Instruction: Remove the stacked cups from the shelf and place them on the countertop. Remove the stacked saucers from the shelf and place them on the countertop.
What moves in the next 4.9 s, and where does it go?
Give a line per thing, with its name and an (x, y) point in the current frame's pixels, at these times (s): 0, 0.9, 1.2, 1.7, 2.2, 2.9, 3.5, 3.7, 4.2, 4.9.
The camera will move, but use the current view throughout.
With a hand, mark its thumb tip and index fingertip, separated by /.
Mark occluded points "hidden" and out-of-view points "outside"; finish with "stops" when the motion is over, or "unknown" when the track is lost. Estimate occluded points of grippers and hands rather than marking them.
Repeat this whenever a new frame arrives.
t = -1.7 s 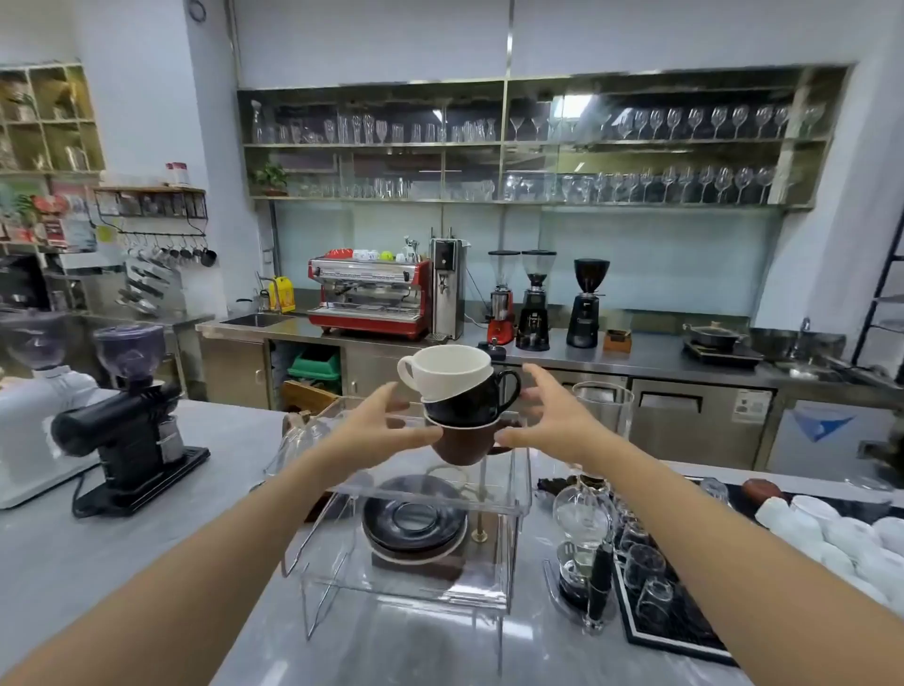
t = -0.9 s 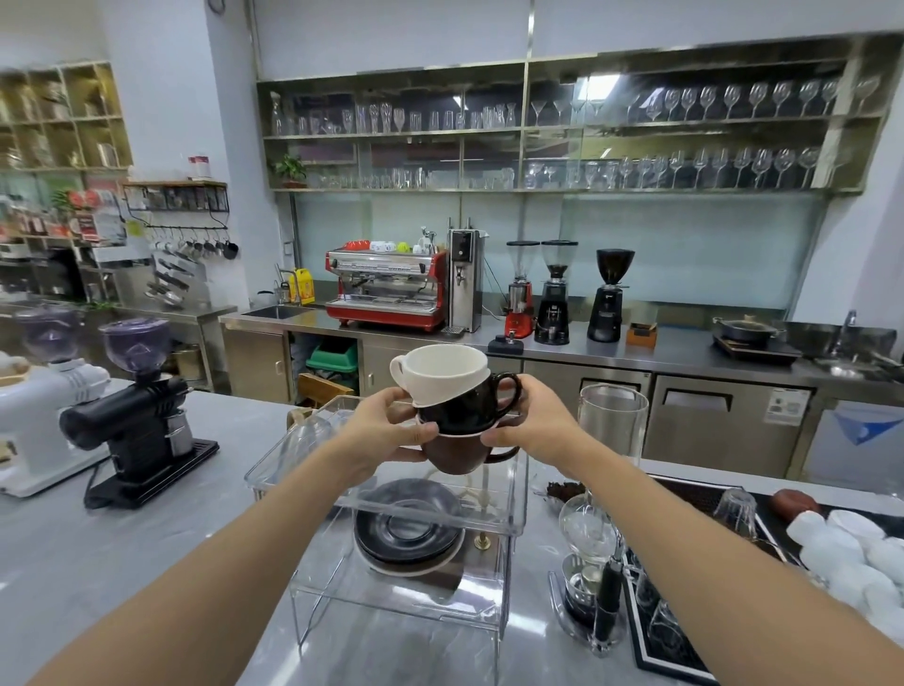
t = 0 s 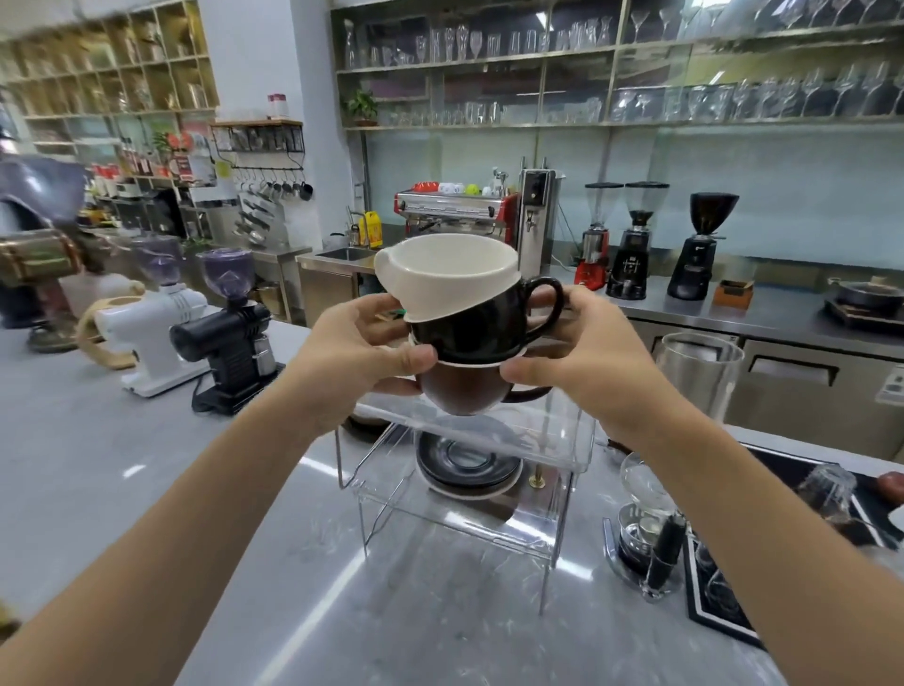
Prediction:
white cup: (449, 274) (344, 478) (353, 551) (344, 631) (358, 652) (359, 665) (352, 648) stops
black cup with white inside: (470, 328) (362, 558) (365, 628) outside outside outside outside stops
brown cup with white inside: (465, 386) (359, 609) (360, 680) outside outside outside outside stops
left hand: (430, 368)/(425, 309) (320, 612)/(316, 495) (328, 672)/(323, 554) outside/(317, 620) outside/(337, 643) outside/(340, 654) outside/(314, 647) outside/(262, 608) (230, 524)/(316, 527) (362, 449)/(404, 463)
right hand: (504, 382)/(521, 312) (395, 602)/(415, 515) (398, 678)/(415, 584) outside/(397, 667) outside/(404, 676) outside/(406, 669) outside/(421, 653) outside/(439, 614) (507, 572)/(461, 549) (494, 480)/(481, 463)

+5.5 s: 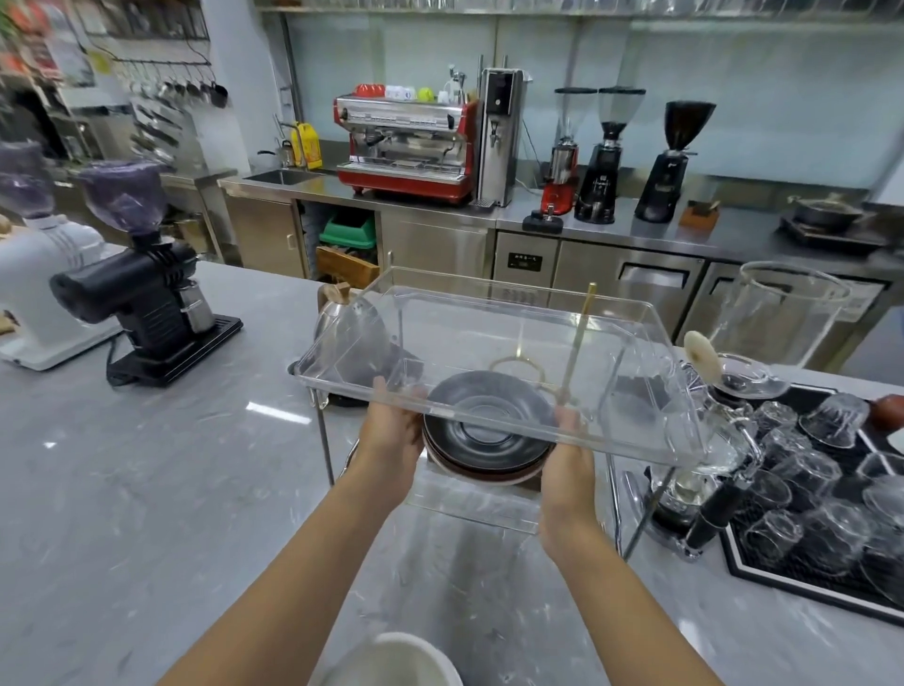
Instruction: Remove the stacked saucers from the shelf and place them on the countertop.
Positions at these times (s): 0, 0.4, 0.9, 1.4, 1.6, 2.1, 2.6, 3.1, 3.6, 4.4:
black saucer: (487, 420) (488, 422) (486, 422) (481, 435) (474, 459) (485, 552) (597, 674) outside outside outside
brown saucer stacked with a white one: (486, 474) (485, 475) (483, 476) (477, 504) (472, 542) outside outside outside outside outside
left hand: (381, 380)/(435, 392) (437, 361)/(415, 371) (412, 372)/(420, 378) (397, 386)/(441, 376) (358, 406)/(424, 388) (321, 495)/(409, 467) (410, 604)/(504, 566) outside/(605, 671) outside outside
right hand: (569, 403)/(548, 397) (562, 394)/(537, 394) (563, 404)/(535, 394) (569, 406)/(545, 396) (567, 429)/(523, 445) (620, 539)/(577, 484) (778, 662)/(690, 577) outside outside outside

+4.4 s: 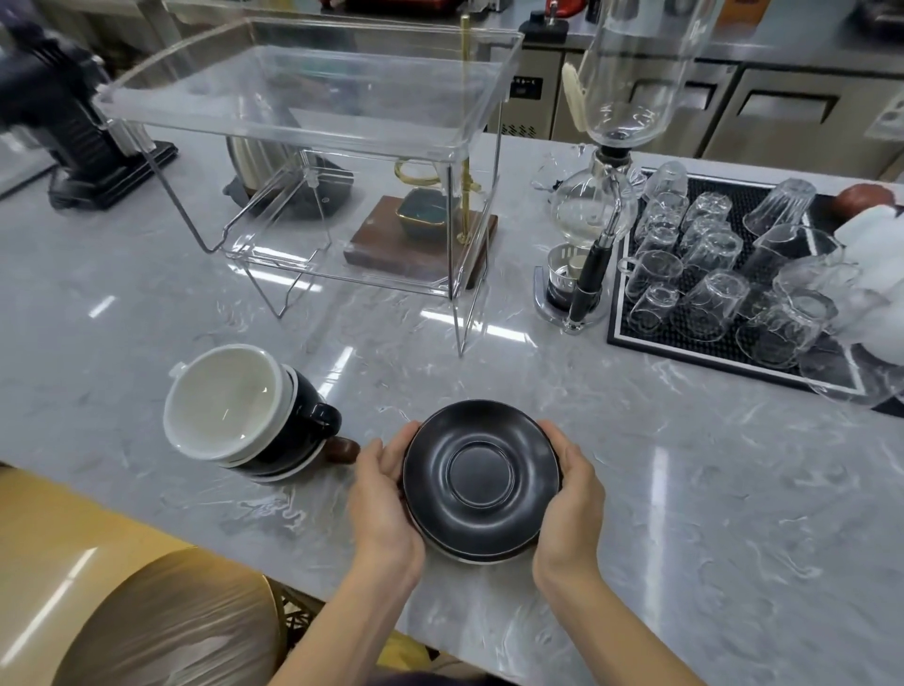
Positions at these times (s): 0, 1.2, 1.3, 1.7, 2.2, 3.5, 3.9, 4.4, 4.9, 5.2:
black saucer: (480, 477) (481, 475) (481, 475) (480, 475) (479, 475) (537, 446) (607, 432) (655, 424) (660, 437) (652, 442)
brown saucer stacked with a white one: (479, 557) (486, 484) stops
left hand: (375, 444)/(420, 431) (375, 431)/(417, 426) (388, 445)/(418, 439) (404, 456)/(404, 471) (421, 446)/(394, 495) (472, 410)/(442, 459) (550, 385)/(515, 421) (605, 375)/(576, 396) (617, 384)/(588, 398) (617, 389)/(585, 398)
right hand: (566, 444)/(538, 420) (562, 436)/(543, 427) (569, 438)/(555, 431) (554, 453)/(568, 490) (540, 454)/(570, 500) (618, 425)/(644, 484) (696, 427)/(724, 486) (753, 435)/(768, 496) (745, 452)/(772, 506) (731, 459)/(758, 513)

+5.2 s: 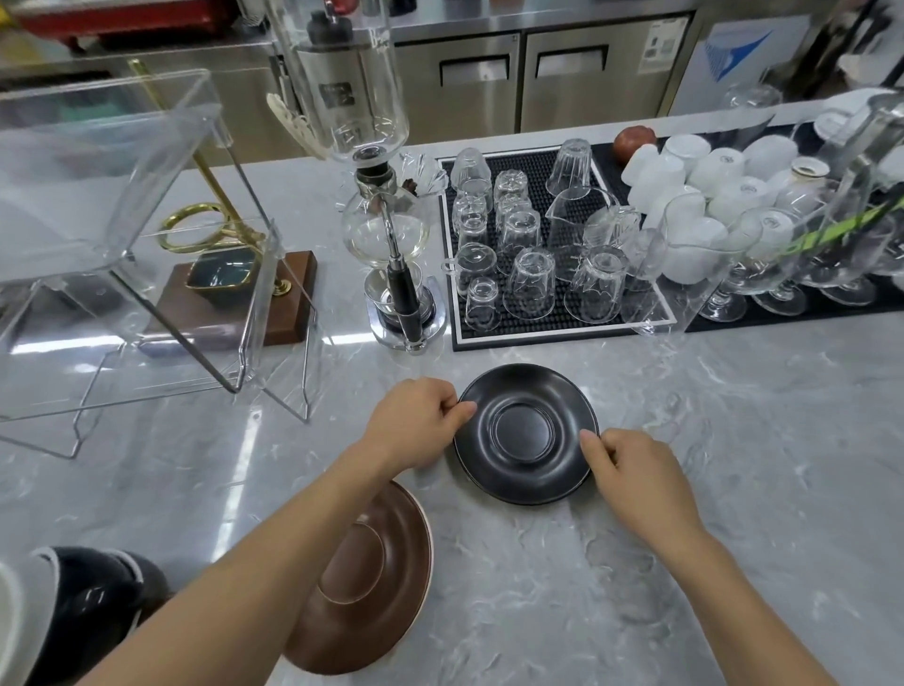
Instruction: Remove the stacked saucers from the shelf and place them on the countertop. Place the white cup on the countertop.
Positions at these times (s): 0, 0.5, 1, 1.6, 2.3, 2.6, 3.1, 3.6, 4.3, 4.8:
white cup: (17, 622) (17, 622) (17, 622) (17, 622) (17, 622) (17, 622) (17, 622) outside outside (75, 567)
black saucer: (524, 433) (521, 433) (518, 425) (544, 410) stops
left hand: (470, 400)/(440, 423) (468, 398)/(438, 420) (468, 389)/(433, 415) (353, 467)/(338, 509) (138, 668)/outside outside outside outside outside outside
right hand: (585, 431)/(617, 477) (580, 430)/(610, 480) (572, 422)/(607, 475) (476, 443)/(510, 488) (201, 570)/(243, 579) (98, 617)/(124, 616) outside outside outside outside/(29, 503)

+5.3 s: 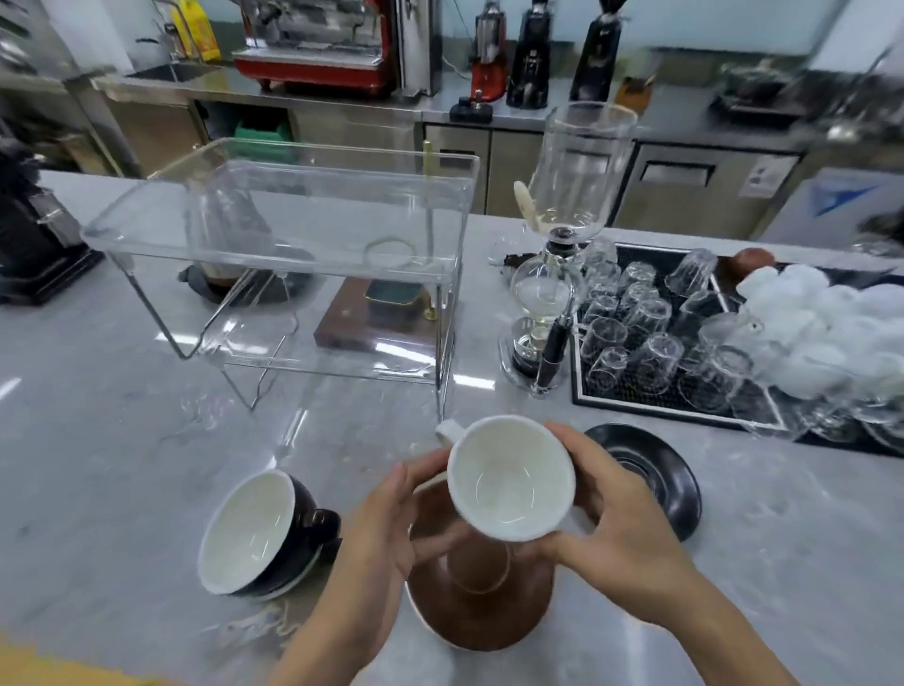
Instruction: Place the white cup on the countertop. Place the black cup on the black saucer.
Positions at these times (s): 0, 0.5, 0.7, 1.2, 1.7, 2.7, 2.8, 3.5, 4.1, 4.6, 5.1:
white cup: (510, 478) (531, 460) (534, 439) (531, 420) (528, 425) (516, 426) stops
left hand: (403, 464)/(459, 454) (444, 435)/(489, 437) (457, 409)/(492, 415) (482, 391)/(516, 399) (473, 393)/(504, 409) (460, 422)/(480, 423) (457, 440)/(476, 437) (305, 598)/(314, 652) (172, 607)/(189, 644) (245, 599)/(198, 515) (287, 589)/(232, 498)
right hand: (517, 563)/(525, 430) (536, 530)/(543, 422) (539, 505)/(545, 403) (535, 470)/(537, 388) (534, 475)/(534, 395) (534, 468)/(546, 399) (534, 470)/(543, 412) (411, 533)/(401, 492) (330, 540)/(318, 504) (313, 513)/(308, 533) (318, 506)/(314, 538)

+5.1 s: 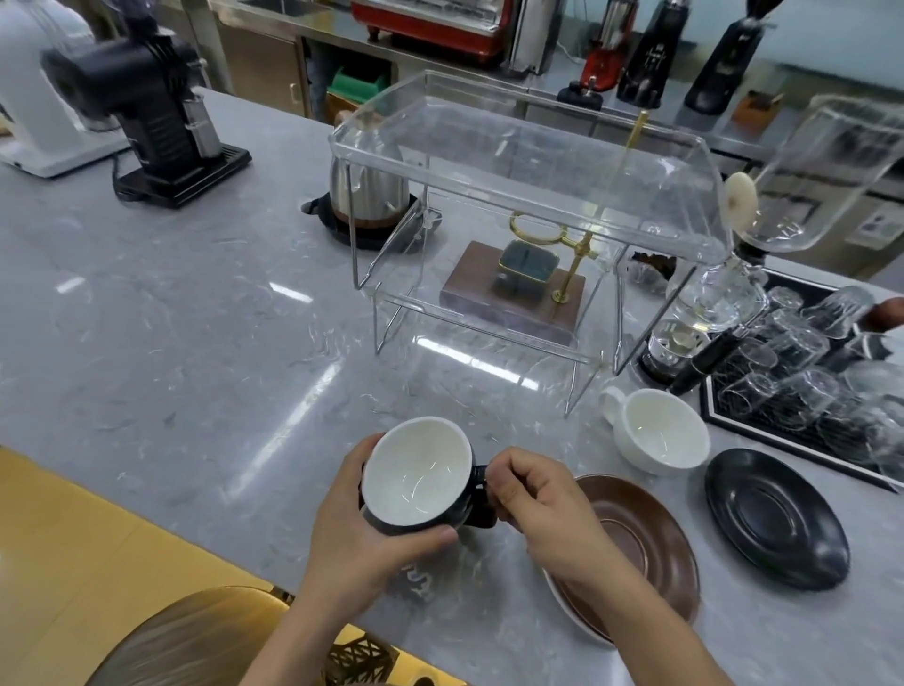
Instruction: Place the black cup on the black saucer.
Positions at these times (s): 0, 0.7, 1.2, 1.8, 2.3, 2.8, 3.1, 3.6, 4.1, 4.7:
black cup with white inside: (418, 474) (422, 463) (508, 440) (724, 454) (827, 483) (868, 505) (869, 492) (813, 478) (785, 490) (790, 499)
left hand: (456, 543)/(402, 439) (459, 539)/(402, 422) (545, 527)/(493, 401) (738, 528)/(705, 406) (826, 551)/(815, 434) outside/(803, 442) (888, 546)/(821, 437) (806, 519)/(803, 439) (779, 530)/(792, 463) (811, 538)/(773, 457)
right hand: (482, 466)/(490, 498) (487, 455)/(500, 492) (595, 448)/(590, 492) (837, 481)/(845, 528) outside outside outside outside/(885, 519) (862, 514)/(849, 535) (861, 527)/(855, 540)

